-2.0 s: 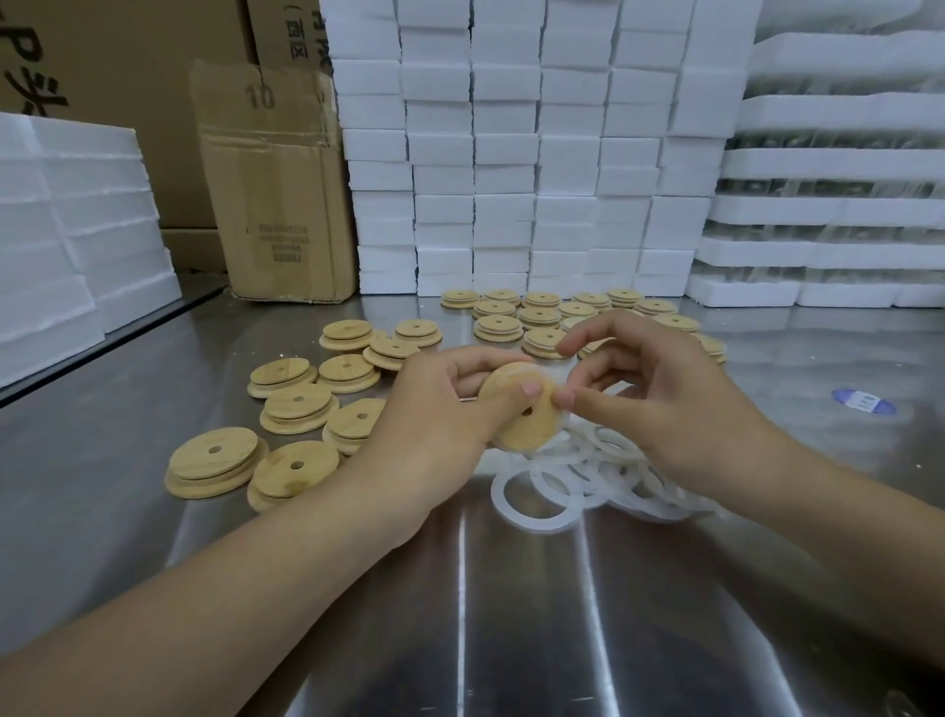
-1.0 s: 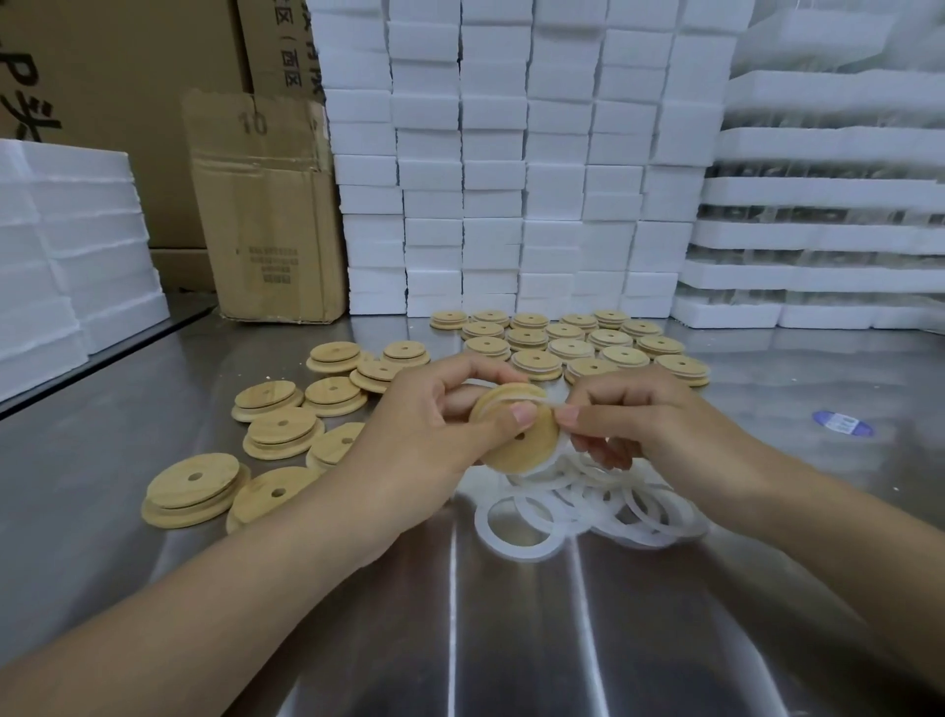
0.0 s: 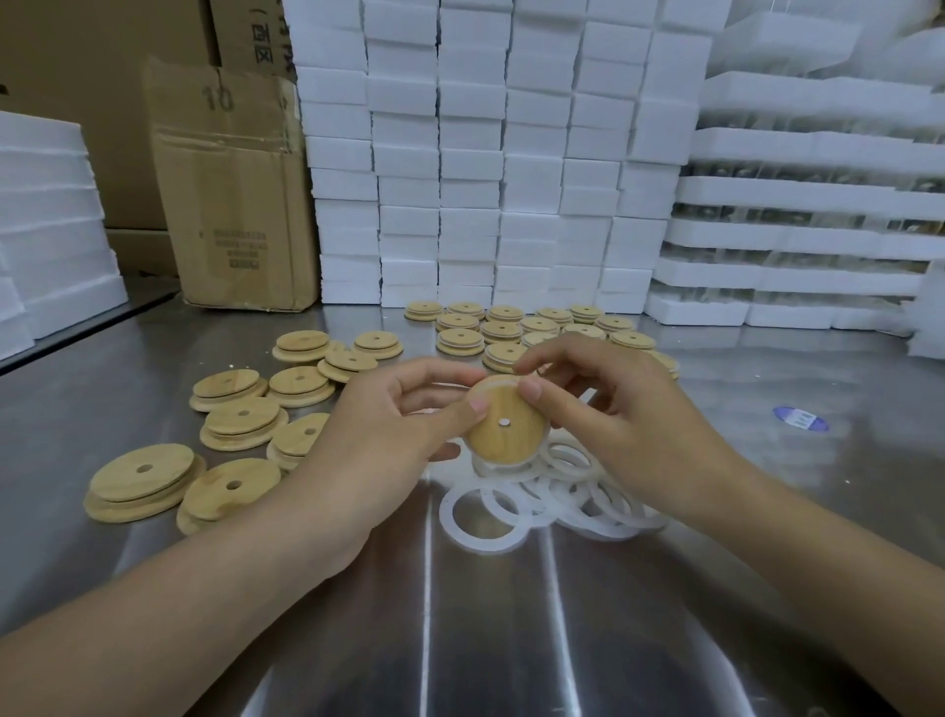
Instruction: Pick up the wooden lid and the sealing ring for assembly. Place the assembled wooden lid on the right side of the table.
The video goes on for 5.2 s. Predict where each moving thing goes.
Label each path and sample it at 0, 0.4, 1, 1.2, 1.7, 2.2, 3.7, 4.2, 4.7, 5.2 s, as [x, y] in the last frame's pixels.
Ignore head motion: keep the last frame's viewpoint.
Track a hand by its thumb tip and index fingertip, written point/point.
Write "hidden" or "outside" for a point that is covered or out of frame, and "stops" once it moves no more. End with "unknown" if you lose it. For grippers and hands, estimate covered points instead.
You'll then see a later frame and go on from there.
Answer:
round wooden lid: [505, 421] [495, 407] [653, 391] [621, 373] [621, 373] [621, 373] hidden hidden hidden hidden
round wooden lid: [301, 441] [301, 441] [301, 441] [301, 441] [342, 447] [381, 452] [499, 420] [500, 420] [497, 420] [491, 401]
translucent white sealing ring: [505, 424] [495, 411] [652, 395] [621, 378] [621, 378] hidden hidden hidden hidden hidden
translucent white sealing ring: hidden hidden hidden hidden [574, 451] [572, 446] [507, 431] [501, 420] [499, 416] [493, 391]
left hand: [482, 394]/[487, 374] [466, 386]/[468, 369] [442, 381]/[455, 362] [450, 388]/[465, 367] [380, 416]/[398, 409] [412, 466]/[439, 414] [491, 424]/[504, 377] [486, 397]/[505, 387] [477, 401]/[498, 367] [460, 383]/[473, 354]
right hand: [523, 388]/[516, 380] [509, 443]/[500, 365] [643, 389]/[670, 381] [637, 401]/[649, 357] [588, 415]/[581, 421] [568, 420]/[568, 424] [511, 394]/[522, 399] [523, 387]/[532, 399] [526, 384]/[536, 404] [534, 377]/[536, 396]

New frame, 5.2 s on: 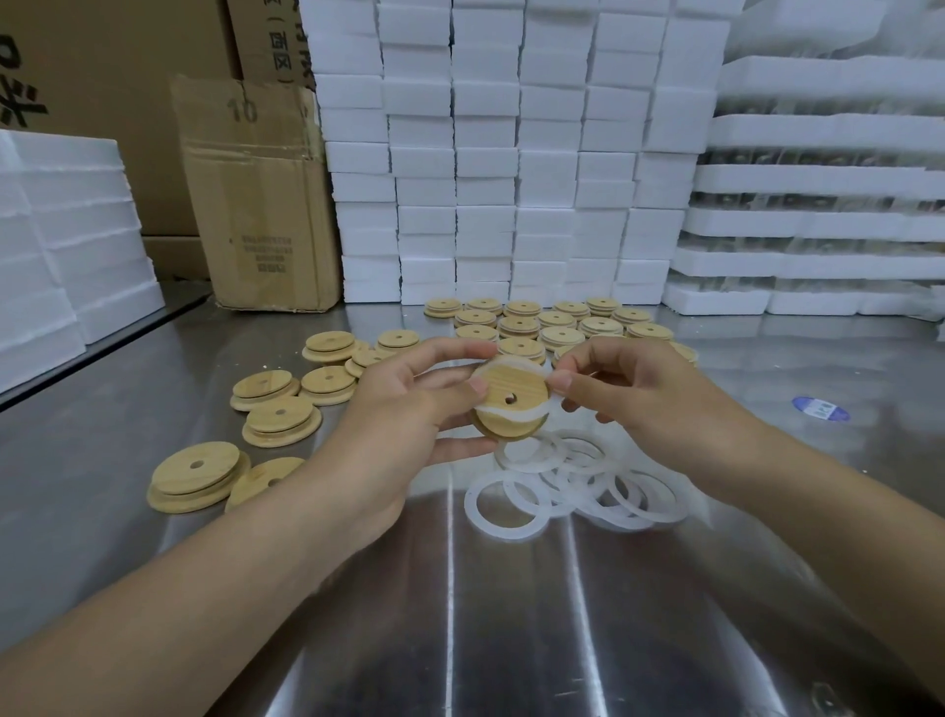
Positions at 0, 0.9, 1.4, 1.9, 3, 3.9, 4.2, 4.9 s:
round wooden lid: [511, 399] [517, 409] [507, 406] [494, 407] [483, 404] [487, 395] [502, 410] [655, 361]
translucent white sealing ring: [512, 389] [516, 405] [506, 403] [494, 404] [483, 404] [487, 393] [502, 413] [656, 364]
left hand: [481, 382]/[493, 355] [509, 423]/[528, 352] [497, 423]/[520, 351] [500, 388]/[506, 352] [493, 359]/[509, 363] [487, 362]/[491, 348] [498, 376]/[495, 359] [482, 390]/[499, 375]
right hand: [552, 375]/[554, 393] [548, 388]/[554, 403] [540, 408]/[548, 422] [539, 408]/[543, 424] [520, 424]/[530, 439] [510, 409]/[518, 416] [521, 401]/[530, 411] [671, 363]/[685, 364]

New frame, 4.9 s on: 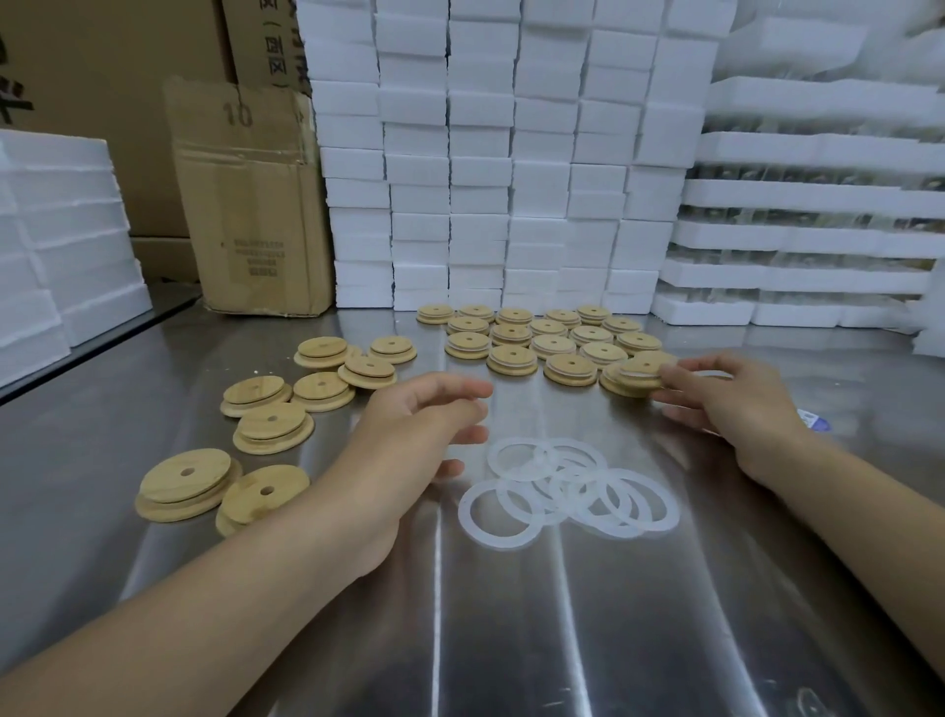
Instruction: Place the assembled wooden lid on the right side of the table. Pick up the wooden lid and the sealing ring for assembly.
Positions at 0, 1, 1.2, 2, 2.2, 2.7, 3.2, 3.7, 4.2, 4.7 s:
round wooden lid: [645, 371] [599, 396] [599, 395] [587, 389] [587, 389] hidden hidden hidden hidden hidden
round wooden lid: [273, 427] [273, 427] [273, 427] [356, 417] [379, 414] [440, 406] [491, 424] [511, 442] [505, 451] [501, 451]
translucent white sealing ring: [645, 374] [599, 399] [598, 398] hidden hidden hidden hidden hidden hidden hidden
translucent white sealing ring: hidden hidden hidden [522, 458] [522, 456] [556, 425] [509, 431] stops
left hand: [477, 399]/[494, 384] [482, 407]/[500, 395] [483, 407]/[503, 397] [343, 421]/[352, 387] [329, 430]/[350, 376] [422, 371]/[459, 371] [475, 365]/[500, 398] [498, 422]/[533, 407] [499, 429]/[507, 398] [489, 439]/[492, 418]
right hand: [660, 373]/[674, 374] [600, 405]/[604, 383] [601, 409]/[610, 393] [560, 427]/[551, 429] [542, 441]/[532, 434] [557, 399]/[557, 402] [535, 398]/[538, 404] [531, 399]/[533, 405] [534, 414]/[538, 420] [540, 433]/[543, 427]

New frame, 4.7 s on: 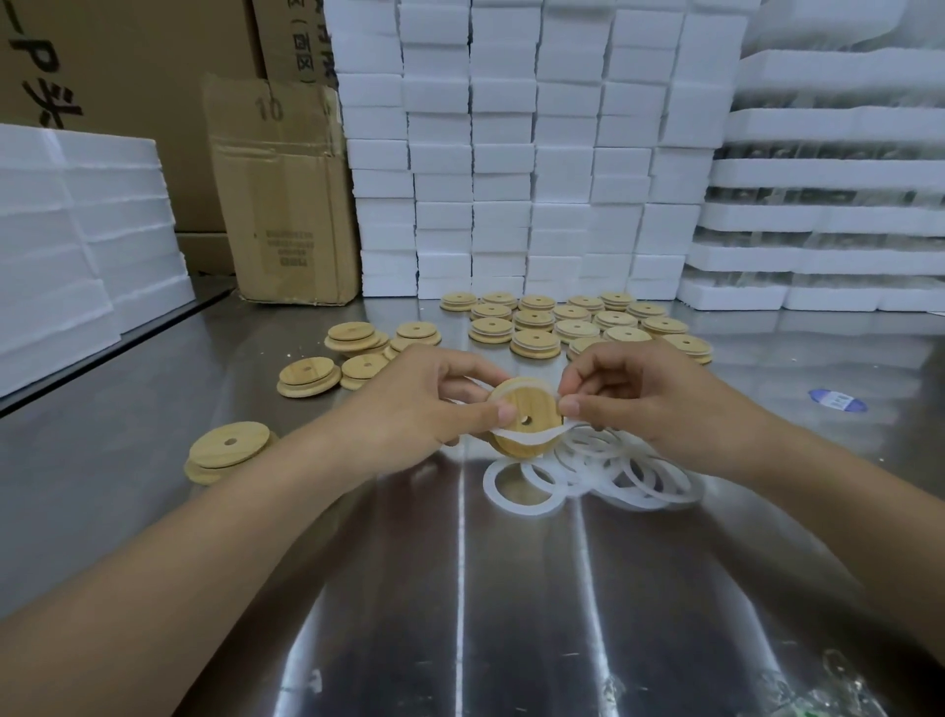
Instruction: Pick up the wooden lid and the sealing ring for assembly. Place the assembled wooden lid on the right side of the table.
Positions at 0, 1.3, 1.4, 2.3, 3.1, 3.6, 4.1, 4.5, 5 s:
round wooden lid: [526, 418] [554, 400] [560, 405] [615, 430] [600, 391] [606, 377] [602, 377] [568, 372] [610, 394]
translucent white sealing ring: [529, 411] [554, 404] [560, 406] [609, 435] [596, 396] [600, 380] [598, 380] [566, 376] [609, 398]
left hand: [513, 412]/[516, 393] [543, 414]/[553, 395] [546, 417]/[545, 383] [584, 425]/[547, 465] [571, 402]/[564, 437] [567, 388]/[560, 425] [577, 389]/[549, 414] [528, 373]/[535, 393] [518, 386]/[527, 391]
right hand: [563, 407]/[567, 402] [530, 411]/[542, 413] [538, 394]/[547, 421] [553, 365]/[628, 404] [562, 326]/[596, 387] [575, 308]/[592, 367] [575, 307]/[583, 371] [541, 428]/[543, 342] [589, 422]/[601, 365]

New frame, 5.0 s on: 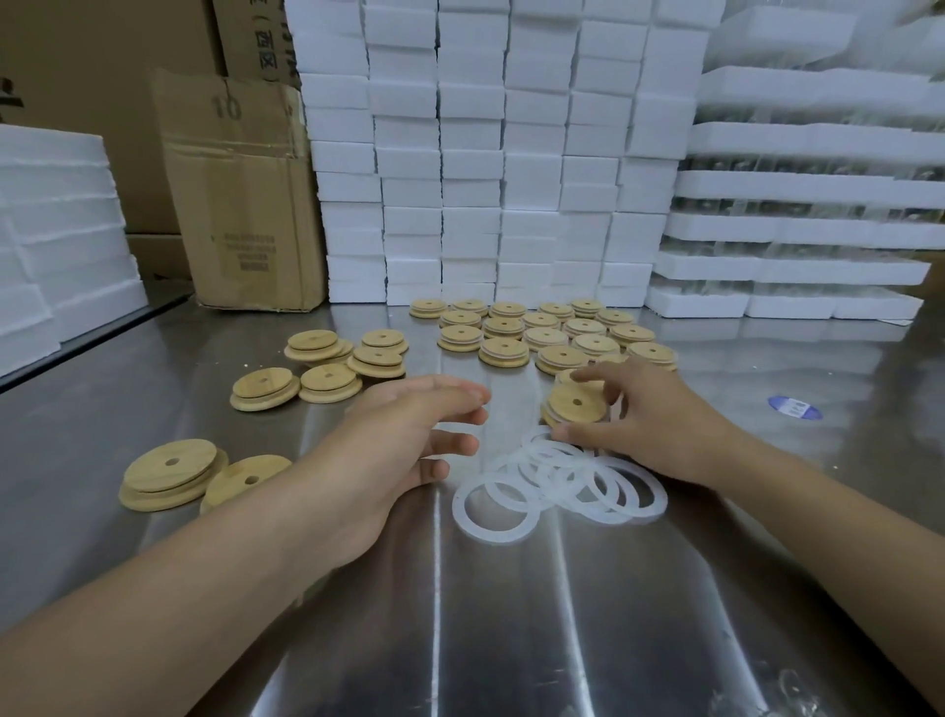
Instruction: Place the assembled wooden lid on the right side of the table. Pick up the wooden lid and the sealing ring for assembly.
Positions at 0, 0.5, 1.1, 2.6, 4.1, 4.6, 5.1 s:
round wooden lid: [576, 405] [530, 406] [540, 381] [532, 374] stops
round wooden lid: [245, 482] [245, 482] [245, 482] [242, 503] [477, 439] [472, 401] [494, 419]
translucent white sealing ring: [576, 408] [530, 409] [539, 385] [534, 380] [534, 380] hidden hidden
translucent white sealing ring: hidden hidden hidden [552, 440] [549, 439] [511, 431] [497, 437]
left hand: [481, 399]/[490, 404] [480, 403]/[491, 407] [482, 402]/[495, 407] [329, 501]/[384, 448] [496, 448]/[474, 412] [458, 413]/[486, 359] [494, 406]/[518, 369]
right hand: [554, 434]/[568, 375] [551, 407]/[532, 391] [539, 419]/[520, 393] [567, 427]/[558, 427] [554, 415]/[538, 419] [514, 400]/[502, 401] [498, 409]/[486, 409]

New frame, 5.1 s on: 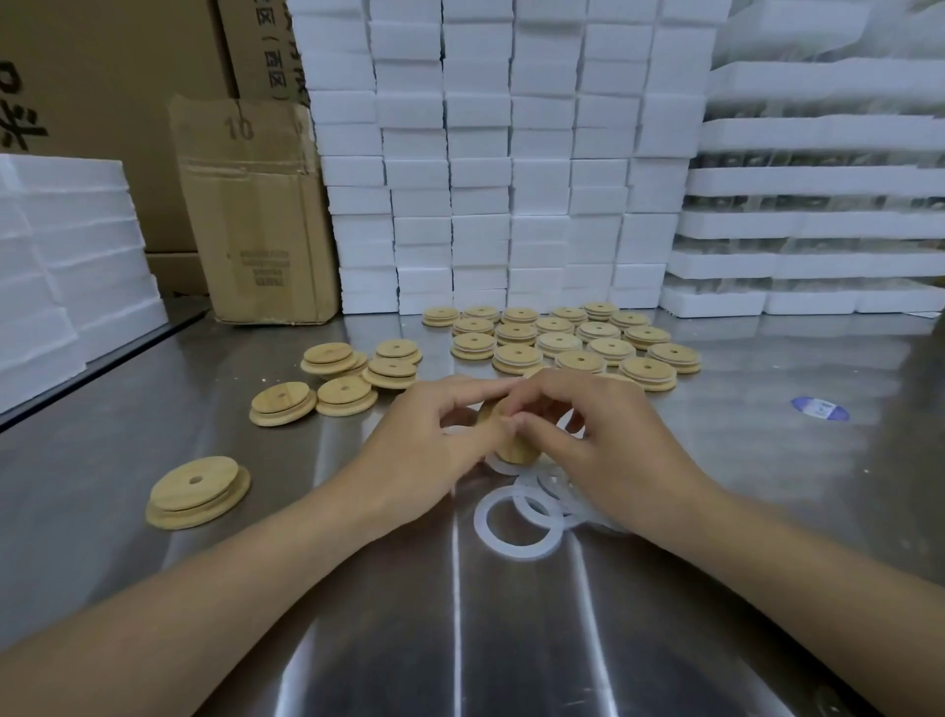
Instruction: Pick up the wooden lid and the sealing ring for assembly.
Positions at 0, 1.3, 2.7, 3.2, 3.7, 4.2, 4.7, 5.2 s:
round wooden lid: [511, 432] [509, 424] [516, 426] [524, 403] [527, 399] [532, 394] [547, 420] [546, 404]
translucent white sealing ring: [514, 448] [512, 419] [515, 421] [526, 401] [527, 398] [532, 391] [547, 417] [546, 406]
left hand: [510, 416]/[533, 378] [484, 405]/[501, 379] [490, 418]/[494, 388] [494, 402]/[476, 419] [497, 397]/[489, 415] [499, 401]/[490, 416] [512, 429]/[500, 451] [504, 429]/[511, 445]
right hand: [514, 420]/[502, 420] [539, 406]/[546, 416] [529, 445]/[557, 421] [533, 414]/[539, 408] [538, 408]/[542, 403] [550, 387]/[541, 390] [527, 402]/[515, 412] [532, 383]/[516, 396]

